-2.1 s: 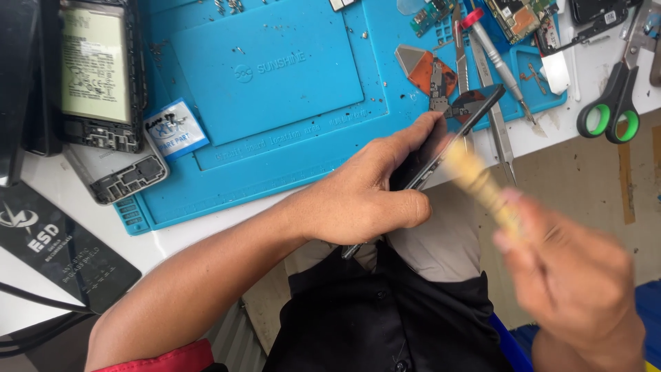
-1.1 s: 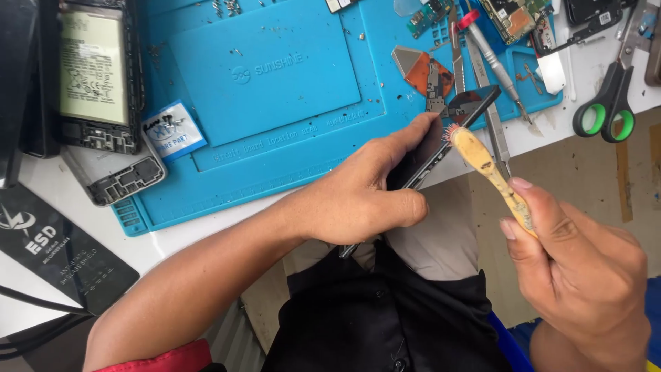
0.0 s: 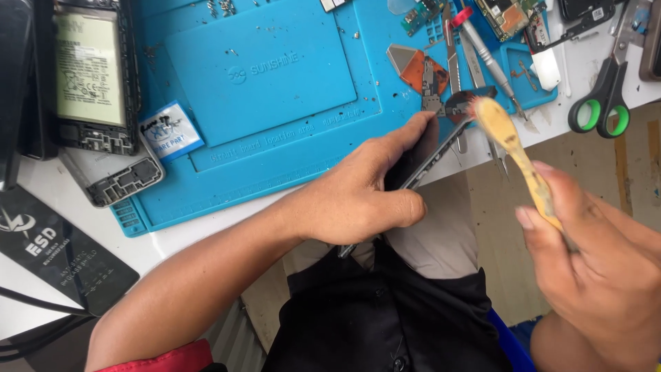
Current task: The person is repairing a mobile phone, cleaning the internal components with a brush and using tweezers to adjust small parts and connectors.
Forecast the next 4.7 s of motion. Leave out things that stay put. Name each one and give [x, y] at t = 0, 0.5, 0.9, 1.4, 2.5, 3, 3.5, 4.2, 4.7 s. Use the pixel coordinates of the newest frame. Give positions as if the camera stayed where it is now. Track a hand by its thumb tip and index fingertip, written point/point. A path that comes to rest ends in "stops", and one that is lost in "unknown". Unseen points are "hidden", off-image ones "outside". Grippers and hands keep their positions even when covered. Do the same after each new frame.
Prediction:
opened Oppo phone: [422, 167] [421, 170] [418, 166] [414, 166] [408, 146] [423, 156] [433, 169] [434, 197] [443, 198]
yellow toothbrush: [525, 168] [503, 196] [490, 197] [597, 124] [560, 32] [549, 56] stops
left hand: [419, 203]/[429, 109] [418, 204]/[427, 112] [418, 203]/[429, 113] [417, 200]/[428, 109] [403, 189]/[456, 144] [390, 200]/[471, 149] [387, 214]/[475, 190] [386, 231]/[462, 226] [386, 245]/[456, 232]
right hand: [536, 203]/[543, 172] [504, 233]/[520, 192] [502, 234]/[511, 195] [597, 177]/[589, 133] [531, 88]/[574, 68] [546, 92]/[594, 66] [547, 122]/[586, 96] [537, 169]/[547, 147] [540, 174]/[543, 151]

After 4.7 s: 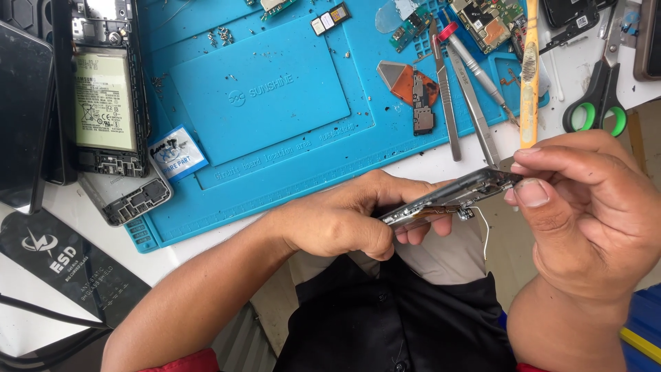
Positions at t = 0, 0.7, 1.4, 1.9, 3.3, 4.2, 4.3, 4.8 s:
opened Oppo phone: [432, 205] [426, 208] [435, 238] [422, 215] [418, 211] [416, 209] [417, 206] [419, 197]
yellow toothbrush: [530, 64] [530, 64] [525, 55] [611, 154] [525, 179] [529, 181] [543, 180] [603, 99]
left hand: [377, 252]/[445, 237] [383, 246]/[476, 189] [380, 272]/[483, 228] [388, 247]/[451, 243] [384, 245]/[441, 246] [387, 244]/[438, 244] [388, 237]/[437, 242] [391, 233]/[447, 225]
right hand: [527, 178]/[529, 155] [535, 105]/[549, 76] [516, 91]/[537, 76] [590, 201]/[577, 201] [559, 194]/[548, 167] [560, 204]/[559, 170] [574, 199]/[568, 169] [604, 138]/[592, 107]

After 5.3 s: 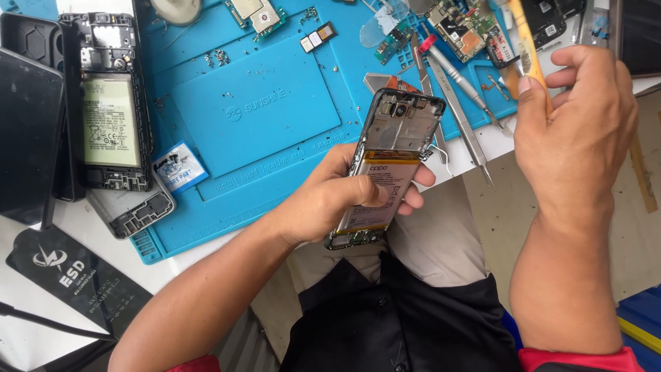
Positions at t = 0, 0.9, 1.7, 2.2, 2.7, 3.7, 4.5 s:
opened Oppo phone: [387, 169] [402, 187] [402, 194] [405, 201] [407, 207] [361, 143] [349, 137]
yellow toothbrush: [528, 57] [513, 79] stops
left hand: [382, 194]/[424, 170] [375, 214]/[440, 179] [374, 224]/[440, 200] [377, 234]/[432, 226] [377, 240]/[426, 246] [350, 157]/[404, 130] [336, 144]/[390, 115]
right hand: [531, 87]/[557, 64] [539, 115]/[554, 94] [494, 177]/[517, 148] [490, 196]/[514, 158] [491, 197]/[523, 143] [475, 198]/[488, 165] [466, 202]/[478, 173]

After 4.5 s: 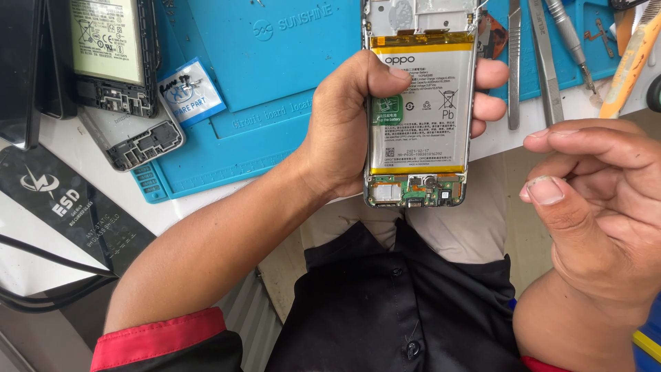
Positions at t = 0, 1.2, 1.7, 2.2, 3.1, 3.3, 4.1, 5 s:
opened Oppo phone: [420, 74] [438, 88] [431, 85] [434, 88] [436, 91] [436, 92] [437, 94] [435, 98]
left hand: [404, 82]/[483, 50] [417, 108]/[493, 89] [418, 99]/[491, 49] [437, 45]/[494, 61] [441, 53]/[493, 65] [439, 54]/[492, 61] [449, 50]/[495, 52] [451, 58]/[490, 58]
right hand: [541, 178]/[565, 145] [469, 199]/[470, 191] [458, 206]/[463, 185] [447, 204]/[453, 179] [442, 204]/[457, 191] [443, 205]/[457, 191] [445, 210]/[447, 183] [440, 212]/[441, 175]

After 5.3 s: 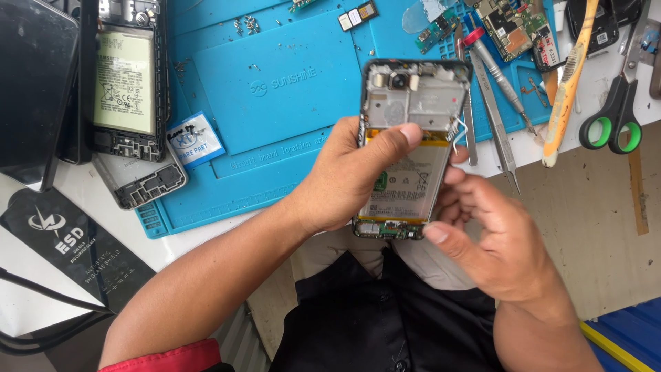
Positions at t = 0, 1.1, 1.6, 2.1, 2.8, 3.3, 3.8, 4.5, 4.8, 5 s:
opened Oppo phone: [409, 150] [430, 173] [429, 172] [425, 200] [427, 239] [427, 228] [427, 187] [419, 178] stops
left hand: [415, 127]/[450, 122] [445, 162]/[465, 184] [439, 162]/[455, 172] [454, 197]/[461, 217] [424, 261]/[437, 267] [423, 242]/[450, 254] [424, 204]/[462, 196] [418, 190]/[452, 195] [419, 189]/[453, 193] [412, 192]/[453, 191]
right hand: [430, 233]/[436, 183] [509, 189]/[522, 156] [501, 191]/[514, 155] [532, 171]/[544, 143] [476, 139]/[480, 122] [473, 137]/[475, 116] [491, 132]/[497, 112] [516, 118]/[529, 103] [542, 67]/[564, 38] [515, 45]/[545, 22]

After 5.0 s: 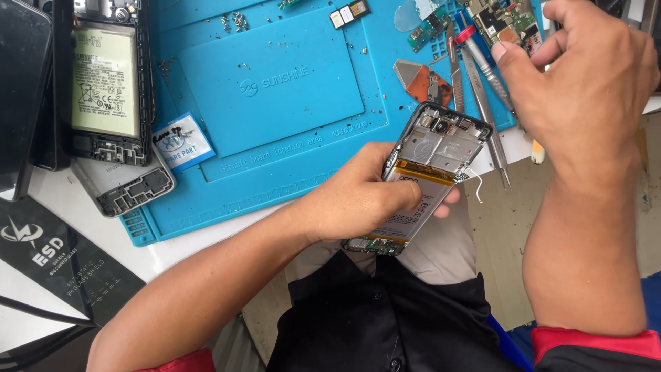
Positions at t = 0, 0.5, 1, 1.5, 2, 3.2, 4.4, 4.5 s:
opened Oppo phone: [420, 180] [421, 177] [422, 177] [418, 182] [419, 183] [423, 189] stops
green phone motherboard: [506, 21] [509, 29] [540, 90] [474, 133] [462, 144] [455, 146] [460, 154] [459, 153]
left hand: [412, 196]/[453, 194] [415, 195]/[457, 187] [425, 197]/[461, 172] [438, 193]/[457, 189] [440, 193]/[459, 187] [416, 147]/[462, 169] [420, 153]/[465, 183] [421, 151]/[466, 181]
right hand: [508, 46]/[537, 24] [522, 36]/[546, 26] [570, 116]/[587, 94] [507, 145]/[526, 128] [497, 153]/[511, 137] [501, 139]/[502, 119] [505, 173]/[490, 135] [505, 173]/[490, 135]

